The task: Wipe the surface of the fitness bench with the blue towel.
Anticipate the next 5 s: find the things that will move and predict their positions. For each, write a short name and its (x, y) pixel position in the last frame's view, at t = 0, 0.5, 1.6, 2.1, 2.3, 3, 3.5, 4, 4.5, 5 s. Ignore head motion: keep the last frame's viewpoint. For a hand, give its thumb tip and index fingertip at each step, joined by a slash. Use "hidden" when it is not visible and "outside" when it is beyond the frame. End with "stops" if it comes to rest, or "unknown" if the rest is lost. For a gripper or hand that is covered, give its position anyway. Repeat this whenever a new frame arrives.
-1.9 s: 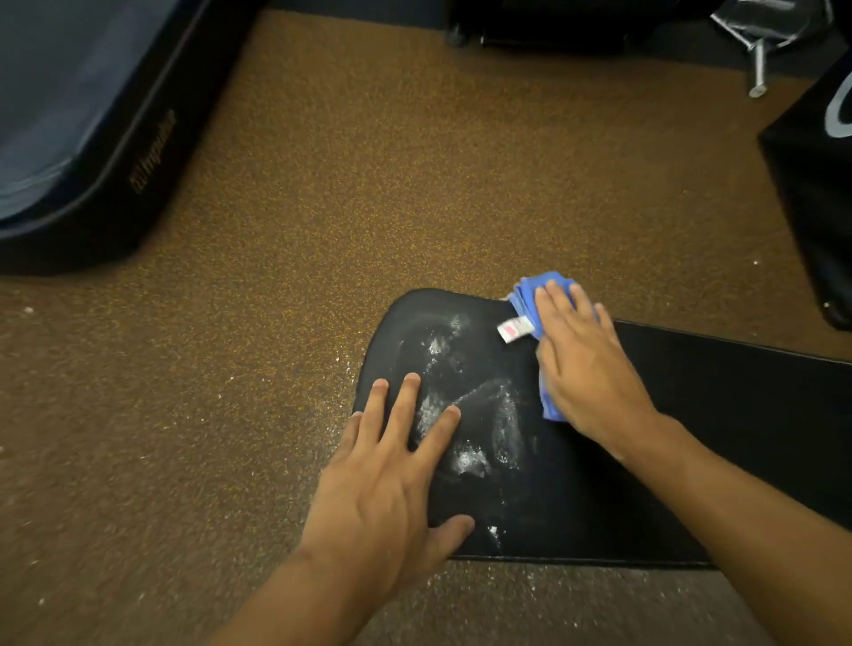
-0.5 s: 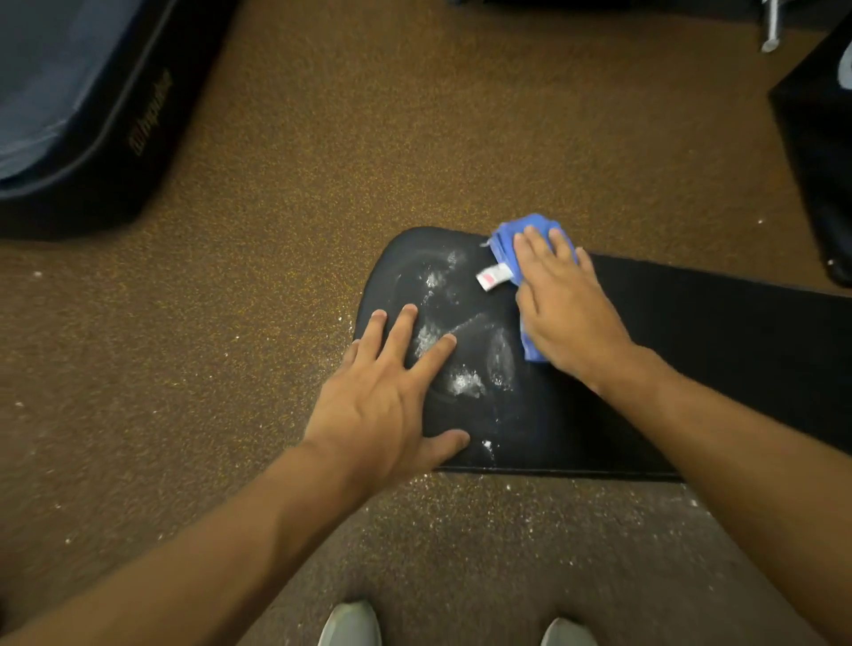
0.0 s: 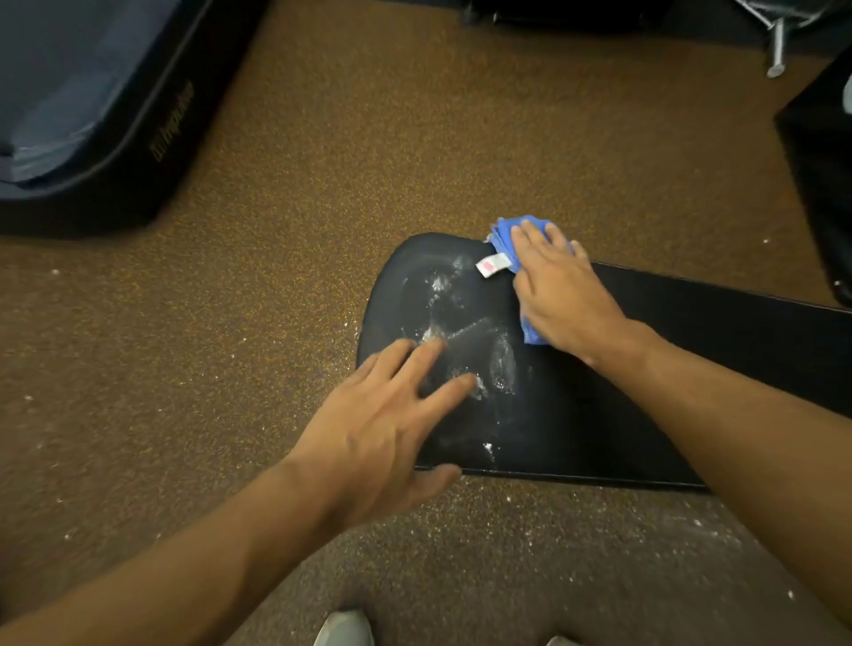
blue towel: (528, 270) (513, 266) (466, 273) (442, 273) (478, 281) (409, 277) (412, 294) (429, 315) (426, 349) (442, 321)
left hand: (461, 471)/(468, 374) (430, 477)/(451, 409) (432, 477)/(453, 409) (430, 483)/(451, 413) (429, 481)/(453, 412) (427, 477)/(451, 412) (429, 482)/(453, 411) (452, 316)/(445, 268) (489, 234)/(456, 240) (479, 243)/(456, 245)
right hand: (524, 269)/(517, 230) (509, 262)/(501, 223) (463, 291)/(447, 250) (448, 299)/(424, 258) (492, 300)/(461, 260) (420, 305)/(394, 267) (431, 325)/(400, 289) (432, 355)/(402, 308) (430, 386)/(407, 336) (445, 355)/(422, 308)

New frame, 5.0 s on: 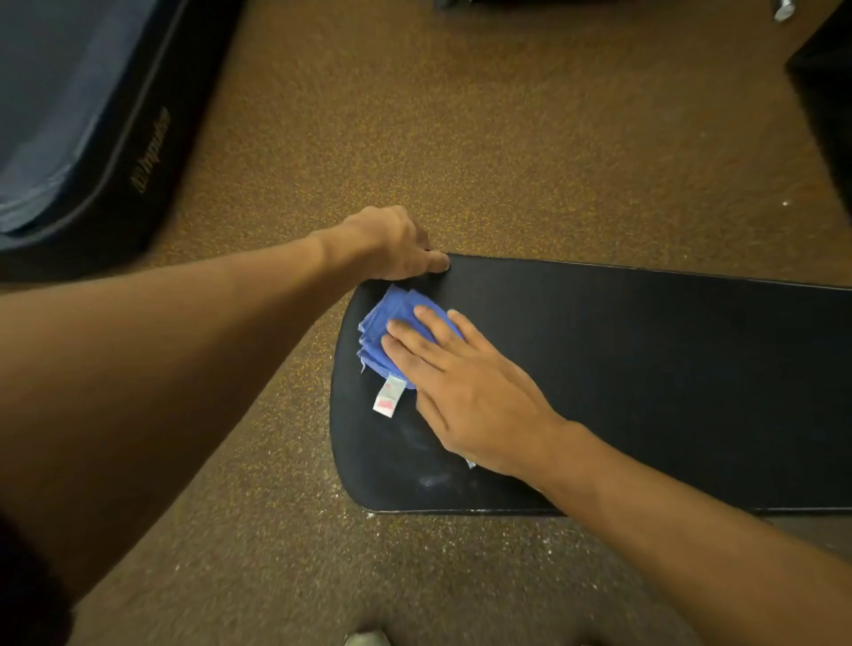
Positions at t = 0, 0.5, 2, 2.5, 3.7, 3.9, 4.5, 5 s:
blue towel: (415, 349) (393, 379) (434, 404) (432, 428) (382, 461) (437, 408) (421, 451) (412, 469)
left hand: (451, 258)/(430, 259) (449, 260)/(431, 259) (449, 258)/(426, 252) (461, 323)/(461, 264) (456, 324)/(459, 265) stops
right hand: (420, 387)/(394, 336) (411, 419)/(376, 371) (455, 432)/(407, 389) (458, 461)/(411, 413) (411, 504)/(365, 454) (460, 438)/(416, 393) (444, 499)/(401, 442) (443, 511)/(400, 461)

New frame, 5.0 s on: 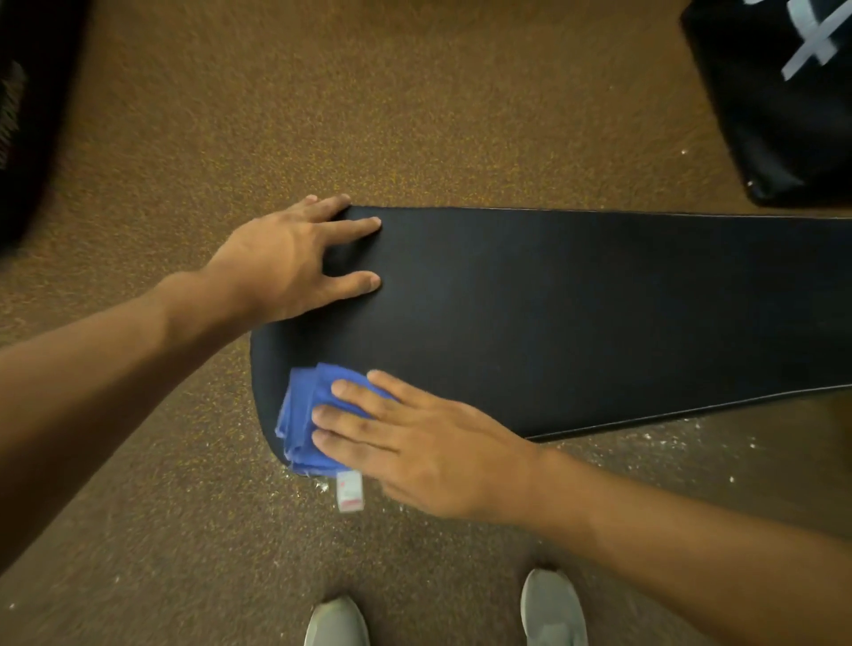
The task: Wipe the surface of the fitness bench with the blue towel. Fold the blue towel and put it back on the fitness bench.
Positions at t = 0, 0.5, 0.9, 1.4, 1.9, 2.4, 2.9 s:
blue towel: (346, 426) (447, 405) (488, 390) (519, 403) outside hidden outside
left hand: (378, 281)/(377, 218) (380, 278)/(378, 218) (387, 270)/(394, 229) (471, 369)/(487, 343) outside unknown
right hand: (380, 461)/(334, 421) (478, 437)/(426, 395) (519, 414)/(497, 384) (571, 395)/(564, 375) outside unknown

